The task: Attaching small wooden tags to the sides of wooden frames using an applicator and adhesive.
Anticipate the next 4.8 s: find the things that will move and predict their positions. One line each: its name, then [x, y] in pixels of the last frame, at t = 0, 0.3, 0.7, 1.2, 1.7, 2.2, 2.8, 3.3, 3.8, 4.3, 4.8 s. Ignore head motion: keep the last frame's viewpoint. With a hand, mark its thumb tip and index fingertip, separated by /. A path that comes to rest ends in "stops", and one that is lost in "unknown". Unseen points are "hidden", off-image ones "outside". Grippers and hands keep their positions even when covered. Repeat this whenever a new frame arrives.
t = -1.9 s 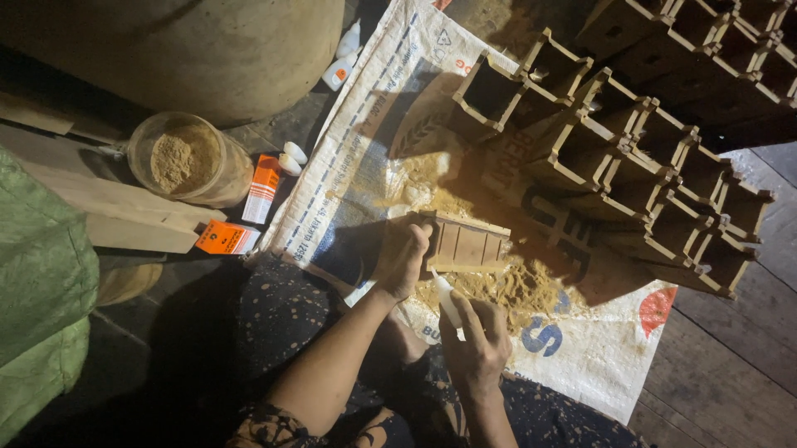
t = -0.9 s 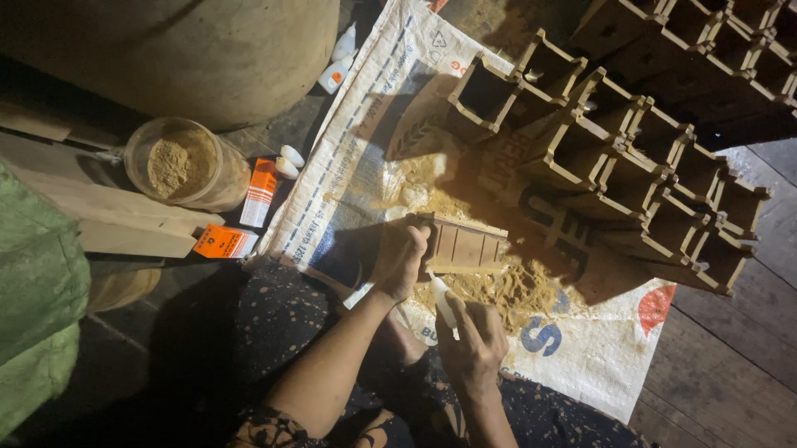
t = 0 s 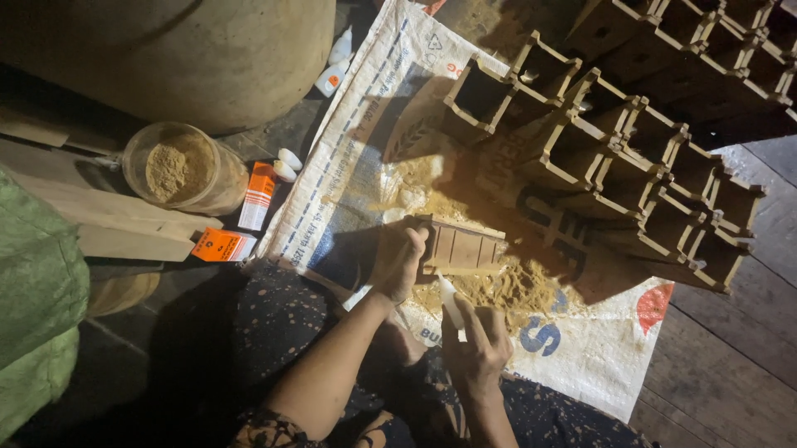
grooved wooden box frame: [460, 246] [459, 246] [459, 248] [460, 248] [459, 247] [460, 248] [461, 249] [462, 249] [466, 247] [453, 219] [472, 267]
small white glue bottle: [451, 302] [458, 302] [464, 302] [472, 301] [481, 300] [488, 302] [494, 302] [513, 301] [584, 304] [592, 296] [592, 290]
left hand: [420, 229]/[411, 258] [412, 230]/[428, 221] [420, 226]/[413, 260] [418, 227]/[433, 255] [413, 230]/[404, 250] [421, 227]/[417, 256] [424, 227]/[420, 266] [414, 227]/[411, 258] [461, 251]/[451, 224] [445, 259]/[439, 235] [437, 293]/[425, 300]
right hand: [449, 306]/[458, 298] [456, 307]/[467, 296] [462, 305]/[471, 297] [469, 302]/[479, 295] [478, 302]/[489, 297] [484, 300]/[496, 296] [492, 300]/[504, 298] [514, 297]/[527, 299] [581, 315]/[598, 315] [567, 296]/[587, 292] [510, 285]/[511, 286]

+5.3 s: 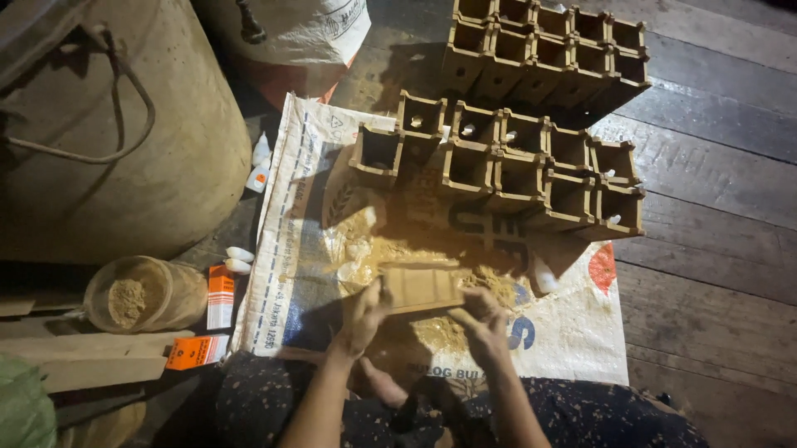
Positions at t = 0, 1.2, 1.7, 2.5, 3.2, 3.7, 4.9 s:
grooved wooden box frame: [421, 289] [386, 269] [394, 276] [406, 279] [410, 281] [410, 283] [396, 273]
left hand: [391, 287]/[393, 268] [369, 270]/[369, 252] [377, 268]/[385, 271] [381, 279]/[382, 288] [385, 282]/[386, 292] [390, 284]/[388, 294] [381, 268]/[380, 270]
right hand: [450, 311]/[450, 298] [467, 272]/[485, 256] [470, 293]/[470, 286] [435, 298]/[439, 292] [437, 299]/[441, 297] [431, 310]/[443, 297] [464, 292]/[468, 292]

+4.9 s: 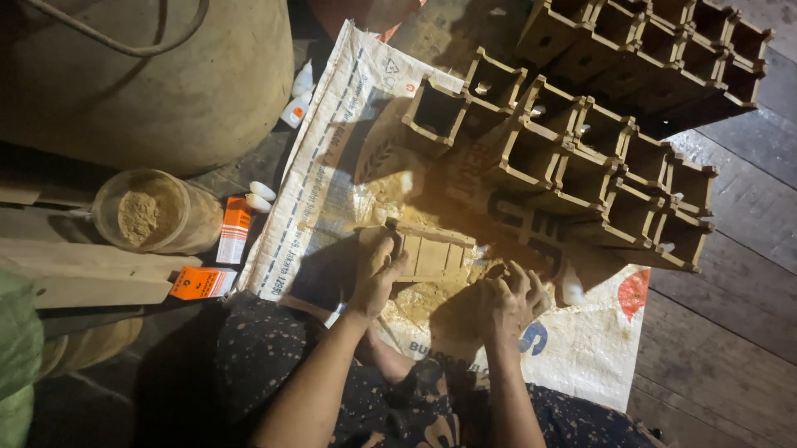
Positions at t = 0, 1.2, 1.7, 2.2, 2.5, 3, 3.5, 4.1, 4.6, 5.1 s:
grooved wooden box frame: [431, 255] [431, 256] [433, 258] [431, 257] [432, 257] [437, 266] [440, 269] [436, 265] [423, 249] [433, 260]
left hand: [417, 246]/[414, 247] [405, 248]/[407, 223] [401, 245]/[399, 225] [403, 243]/[412, 227] [396, 242]/[403, 227] [405, 258]/[403, 279] [414, 259]/[407, 278] [409, 253]/[414, 266] [391, 237]/[400, 218] [382, 249]/[407, 265]
right hand: [484, 284]/[488, 284] [413, 298]/[427, 274] [434, 294]/[456, 276] [497, 292]/[494, 278] [490, 287]/[492, 286] [441, 290]/[495, 251] [425, 293]/[491, 240] [470, 271]/[507, 251] [481, 293]/[481, 282] [439, 284]/[444, 281]

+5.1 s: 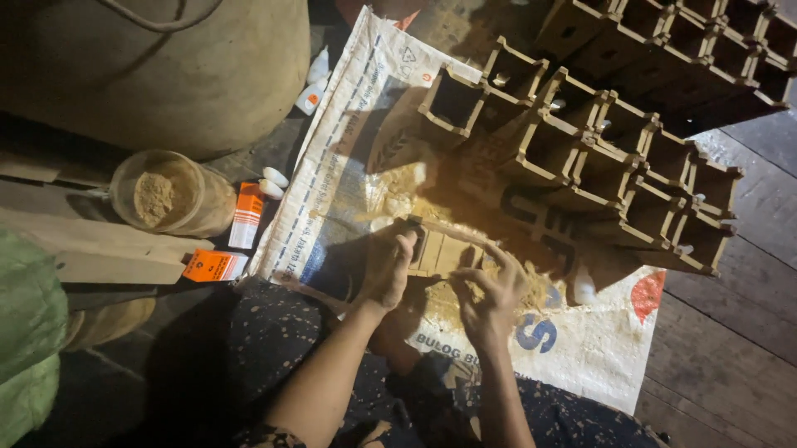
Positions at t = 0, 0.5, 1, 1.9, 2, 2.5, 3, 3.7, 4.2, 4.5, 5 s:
left hand: [396, 238]/[419, 255] [421, 242]/[427, 262] [413, 236]/[432, 247] [415, 242]/[439, 256] [428, 248]/[430, 263] [412, 242]/[412, 265] [383, 233]/[377, 235] [417, 255]/[437, 260] [429, 268]/[438, 258] [427, 270]/[434, 260] [394, 253]/[417, 266]
right hand: [451, 276]/[456, 273] [435, 273]/[461, 253] [511, 268]/[522, 266] [452, 269]/[452, 274] [436, 270]/[435, 272] [416, 285]/[419, 267] [426, 288]/[442, 263] [428, 284]/[468, 235] [438, 272]/[469, 239] [447, 257]/[473, 238] [494, 281]/[503, 266]

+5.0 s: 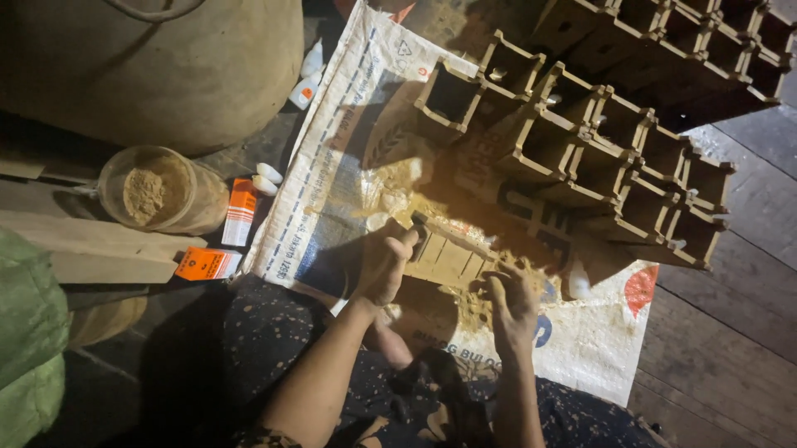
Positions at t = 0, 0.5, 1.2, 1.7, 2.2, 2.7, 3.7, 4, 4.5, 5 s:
grooved wooden box frame: [450, 255] [451, 257] [454, 259] [451, 257] [441, 245] [444, 251] [436, 240] [435, 241] [441, 252] [438, 254]
left hand: [391, 251]/[414, 264] [402, 252]/[414, 267] [435, 274]/[422, 261] [428, 257]/[431, 262] [381, 235]/[406, 256] [383, 239]/[407, 256] [379, 239]/[414, 247] [381, 240]/[416, 237] [387, 242]/[412, 253] [394, 238]/[415, 264]
right hand: [490, 278]/[500, 262] [463, 284]/[503, 255] [423, 278]/[467, 239] [431, 269]/[457, 235] [492, 288]/[482, 279] [478, 283]/[482, 280] [513, 273]/[517, 262] [493, 282]/[495, 274] [448, 282]/[459, 274] [466, 269]/[493, 259]

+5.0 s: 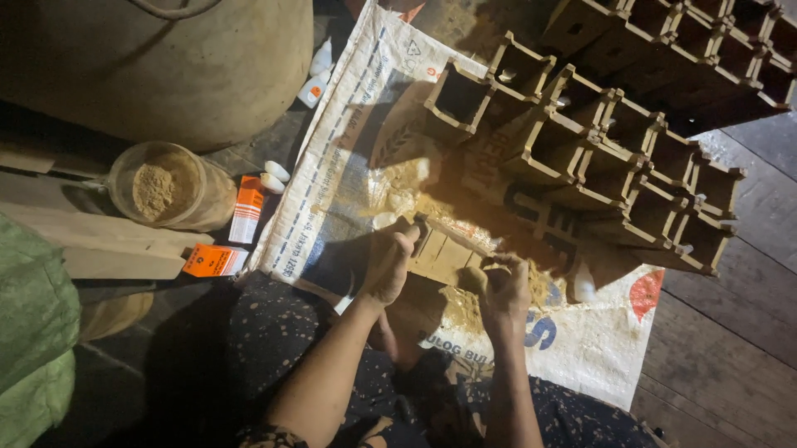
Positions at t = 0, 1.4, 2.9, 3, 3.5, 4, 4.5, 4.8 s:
grooved wooden box frame: [448, 254] [450, 252] [450, 251] [450, 251] [455, 253] [464, 296] [494, 310] [454, 275]
left hand: [405, 237]/[424, 263] [406, 235]/[427, 250] [400, 235]/[430, 246] [400, 236]/[425, 249] [422, 243]/[428, 264] [449, 289]/[452, 284] [435, 298]/[448, 273] [384, 290]/[397, 254]
right hand: [473, 269]/[500, 260] [452, 279]/[453, 278] [514, 274]/[517, 273] [484, 274]/[487, 270] [440, 279]/[471, 256] [450, 312]/[479, 284] [516, 302]/[556, 291] [545, 320]/[560, 291]

